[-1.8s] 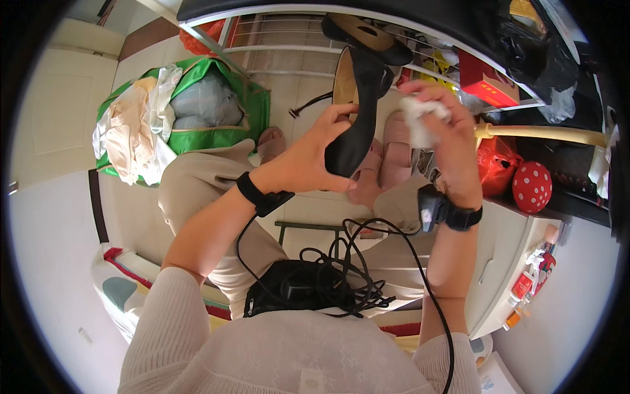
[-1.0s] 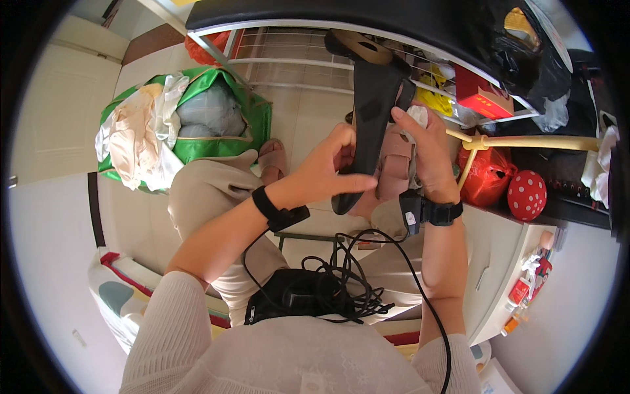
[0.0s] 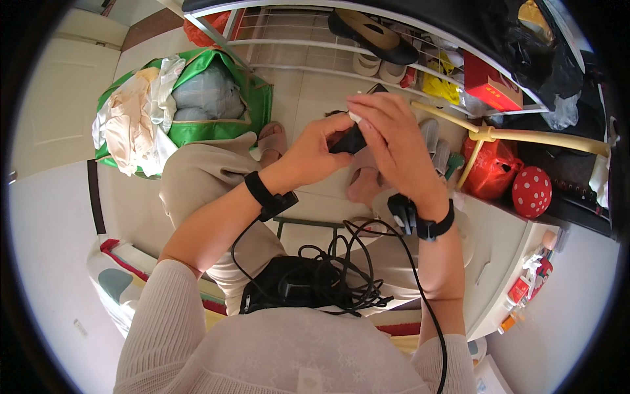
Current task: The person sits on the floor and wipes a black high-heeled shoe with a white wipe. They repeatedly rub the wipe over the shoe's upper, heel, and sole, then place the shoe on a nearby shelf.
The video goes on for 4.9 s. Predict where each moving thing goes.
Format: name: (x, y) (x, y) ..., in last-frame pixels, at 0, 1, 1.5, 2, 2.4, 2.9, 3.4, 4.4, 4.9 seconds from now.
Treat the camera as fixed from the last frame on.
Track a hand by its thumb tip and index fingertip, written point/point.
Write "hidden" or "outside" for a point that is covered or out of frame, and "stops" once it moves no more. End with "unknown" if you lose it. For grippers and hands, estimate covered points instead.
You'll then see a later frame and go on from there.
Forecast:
black high-heeled shoe with strap: (352, 134) (339, 141) (346, 129) (347, 124) (352, 126) (355, 121) (352, 119) (357, 131) (348, 112)
white wipe: (355, 116) (340, 120) (355, 113) (381, 124) (379, 126) (386, 137) (379, 132) (389, 120) (420, 96)
left hand: (353, 161)/(368, 130) (365, 156)/(367, 130) (363, 154)/(363, 125) (363, 155)/(362, 128) (368, 157)/(368, 128) (365, 156)/(367, 120) (366, 155)/(367, 123) (367, 168)/(369, 138) (340, 95)/(351, 98)
right hand: (366, 123)/(354, 106) (353, 132)/(343, 114) (364, 115)/(349, 102) (370, 119)/(370, 111) (369, 123)/(369, 112) (394, 121)/(377, 116) (389, 124)/(373, 120) (372, 114)/(373, 107) (417, 93)/(419, 80)

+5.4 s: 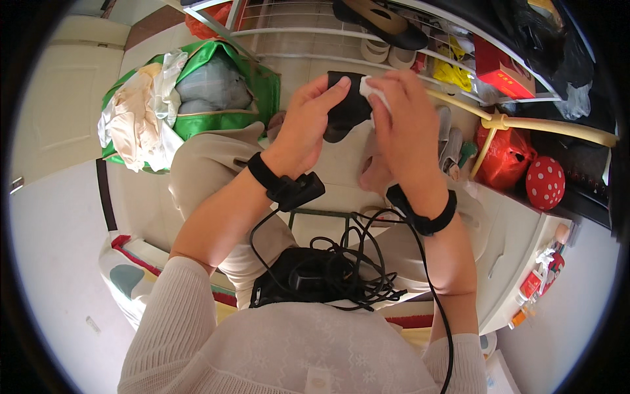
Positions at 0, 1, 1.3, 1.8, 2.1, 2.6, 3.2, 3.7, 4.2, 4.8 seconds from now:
black high-heeled shoe with strap: (348, 103) (345, 86) (364, 113) (371, 119) (372, 116) (364, 114) (366, 108) (355, 95) (349, 90) (344, 87)
white wipe: (372, 91) (418, 86) (405, 94) (403, 112) (410, 106) (400, 107) (417, 99) (412, 98) (406, 107) (434, 107)
left hand: (343, 78)/(356, 82) (363, 100)/(357, 82) (377, 137)/(372, 113) (379, 144)/(378, 121) (378, 145)/(378, 118) (378, 143)/(378, 114) (375, 132)/(377, 102) (364, 106)/(360, 87) (357, 94)/(357, 83) (365, 154)/(367, 133)
right hand: (375, 100)/(372, 86) (414, 89)/(411, 73) (397, 94)/(396, 80) (389, 116)/(389, 101) (394, 109)/(399, 95) (384, 109)/(392, 98) (407, 99)/(406, 90) (412, 98)/(404, 82) (401, 112)/(394, 94) (413, 104)/(412, 98)

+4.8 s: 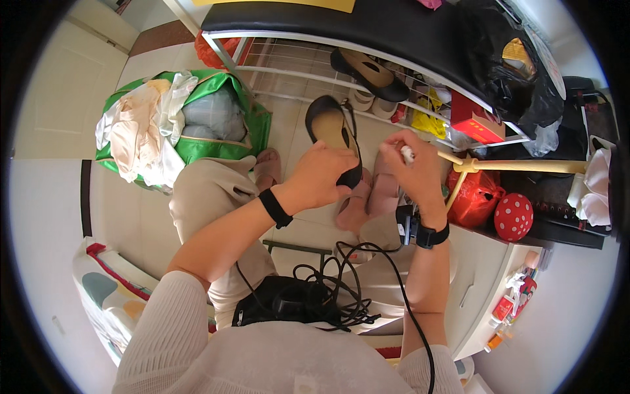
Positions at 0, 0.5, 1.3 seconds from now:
black high-heeled shoe with strap: (333, 133) (337, 132) (307, 133)
white wipe: (408, 154) (395, 133) (371, 89)
left hand: (346, 193)/(349, 175) (330, 194)/(343, 184) (318, 195)/(327, 179)
right hand: (390, 151)/(389, 146) (382, 128)/(375, 122) (350, 90)/(366, 82)

